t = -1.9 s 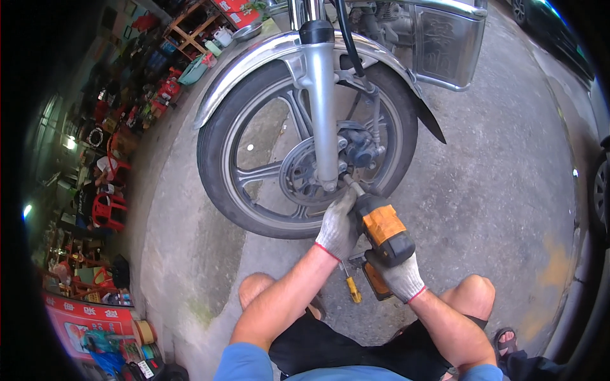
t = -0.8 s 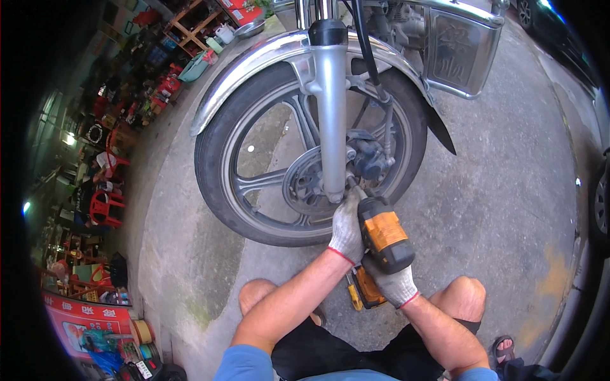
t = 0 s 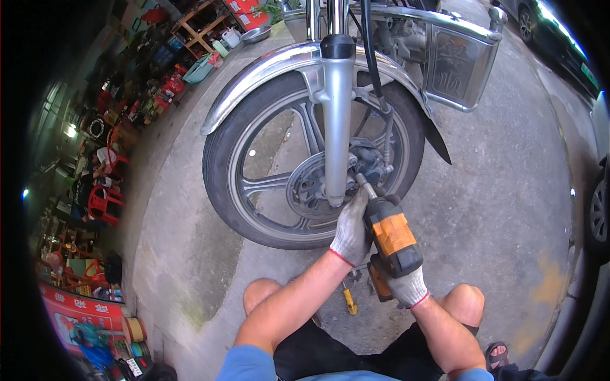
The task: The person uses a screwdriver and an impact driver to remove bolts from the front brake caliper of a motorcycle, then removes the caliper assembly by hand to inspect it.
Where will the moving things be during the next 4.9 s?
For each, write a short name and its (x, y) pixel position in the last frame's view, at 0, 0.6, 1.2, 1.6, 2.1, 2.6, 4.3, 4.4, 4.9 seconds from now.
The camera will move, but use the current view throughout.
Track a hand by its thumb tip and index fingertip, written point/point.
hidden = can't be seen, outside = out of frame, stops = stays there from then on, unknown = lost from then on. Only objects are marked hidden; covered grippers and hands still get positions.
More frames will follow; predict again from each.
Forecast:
orange and black impact driver: (392, 238) (386, 222) (380, 224) (387, 230) (404, 249) (407, 240) (407, 237) (407, 237) (420, 250)
left hand: (363, 188)/(383, 193) (354, 173)/(379, 182) (349, 175)/(371, 182) (355, 181)/(372, 187) (382, 203)/(395, 212) (384, 195)/(398, 203) (379, 190)/(396, 200) (378, 190)/(396, 201) (394, 201)/(404, 207)
right hand: (374, 264)/(376, 245) (362, 248)/(369, 225) (364, 248)/(368, 228) (374, 252)/(373, 232) (388, 267)/(389, 251) (386, 259)/(392, 246) (385, 256)/(391, 244) (385, 255)/(391, 243) (400, 268)/(404, 256)

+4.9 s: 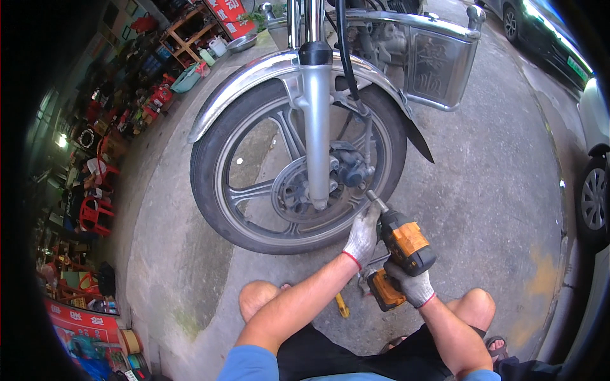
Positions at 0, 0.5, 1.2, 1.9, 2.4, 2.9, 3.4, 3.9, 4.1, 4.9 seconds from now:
orange and black impact driver: (405, 248) (423, 255) (416, 284) (422, 284) stops
gray brake caliper: (350, 167) (350, 167) (350, 167) (355, 163) (355, 167) (358, 166) (359, 167) (371, 155) stops
left hand: (376, 201)/(388, 207) (343, 245)/(336, 242) (352, 251)/(352, 249) (359, 265)/(355, 258) (361, 264)/(358, 256) (359, 266)/(353, 260) (361, 265)/(358, 260) (354, 269)/(352, 264) (351, 269)/(348, 264) (386, 242)/(389, 228)
right hand: (387, 267)/(390, 255) (424, 267)/(429, 257) (416, 271)/(424, 267) (342, 165)/(353, 159) (346, 170)/(354, 156) (347, 171)/(352, 156) (352, 169)/(355, 159) (388, 288)/(393, 284) (383, 295)/(388, 292) (399, 234)/(405, 230)

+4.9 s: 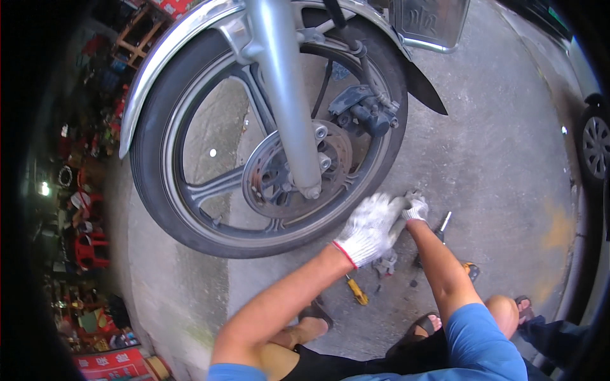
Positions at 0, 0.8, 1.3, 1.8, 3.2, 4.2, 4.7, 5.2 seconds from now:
gray brake caliper: (362, 111) (371, 109) (376, 123) (397, 113) (369, 110) (353, 121) (352, 126) (369, 120)
dark worn brake pad: hidden (393, 155) hidden hidden (409, 180) (447, 178) (446, 173) (440, 168)
left hand: (401, 221)/(403, 203) (362, 88)/(348, 63) (370, 101)/(364, 82) (349, 125)/(421, 114) (377, 105)/(406, 99) (333, 118)/(388, 108) (335, 128)/(384, 113) (371, 126)/(396, 110)
right hand: (404, 201)/(410, 195) (394, 136)/(382, 135) (412, 146)/(412, 166) (445, 148)/(445, 167) (420, 172)/(422, 158) (449, 181)/(454, 167) (449, 176)/(453, 165) (440, 175)/(443, 158)

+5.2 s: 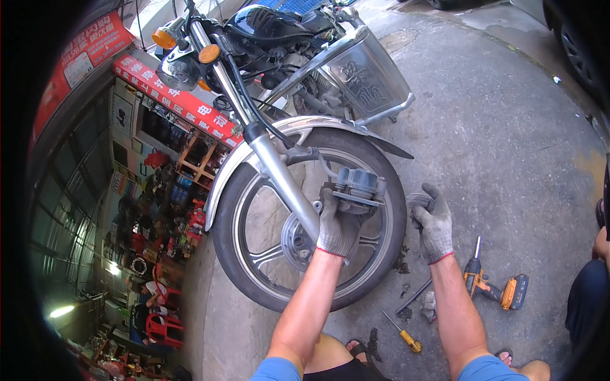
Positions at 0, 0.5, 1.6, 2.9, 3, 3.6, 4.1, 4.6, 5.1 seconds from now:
gray brake caliper: (356, 189) (360, 182) (363, 174) (365, 180) stops
dark worn brake pad: (417, 199) (403, 205) (377, 188) hidden hidden hidden hidden hidden hidden
left hand: (325, 190)/(354, 174) (331, 183)/(357, 172) (331, 178)/(364, 168) (354, 198)/(362, 183) (357, 198)/(363, 183) (369, 199)/(364, 181) (364, 202)/(359, 181) (361, 201)/(358, 182) (364, 196)/(358, 174)
right hand: (417, 204)/(419, 190) (409, 208)/(412, 191) (389, 194)/(391, 190) (386, 218)/(385, 195) (387, 217)/(384, 195) (381, 220)/(383, 192) (380, 222)/(383, 201) (386, 224)/(384, 205) (401, 292)/(404, 284)

